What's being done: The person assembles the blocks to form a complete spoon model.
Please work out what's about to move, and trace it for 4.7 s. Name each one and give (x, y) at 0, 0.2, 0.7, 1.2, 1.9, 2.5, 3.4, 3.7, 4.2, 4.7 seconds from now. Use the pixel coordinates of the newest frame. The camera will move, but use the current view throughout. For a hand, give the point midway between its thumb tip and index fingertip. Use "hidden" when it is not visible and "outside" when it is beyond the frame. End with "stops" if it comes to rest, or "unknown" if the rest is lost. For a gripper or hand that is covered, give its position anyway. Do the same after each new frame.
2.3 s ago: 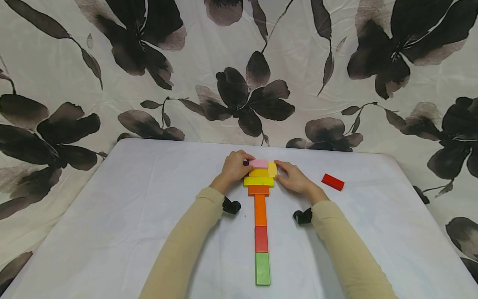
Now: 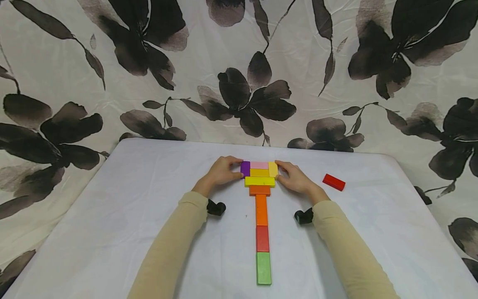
red rectangular block: (334, 182) (334, 182) (334, 182) (334, 182) (334, 182) (334, 182) (334, 182) (333, 181) (318, 171) (297, 162)
right hand: (268, 168) (268, 168) (269, 167) (273, 166) (310, 167) (325, 178) (326, 182) (326, 181) (310, 171) (289, 162)

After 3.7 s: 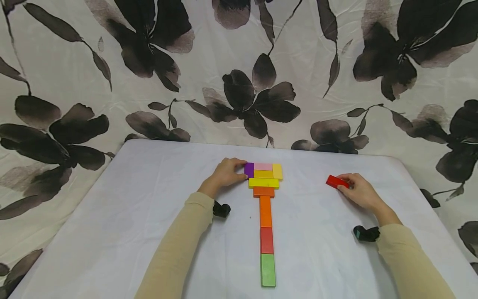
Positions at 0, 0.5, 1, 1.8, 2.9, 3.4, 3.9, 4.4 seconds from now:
red rectangular block: (338, 183) (322, 173) (301, 164) (279, 157) (264, 158) stops
right hand: (330, 182) (314, 172) (293, 163) (272, 156) (257, 157) (256, 159) (257, 159) (261, 157)

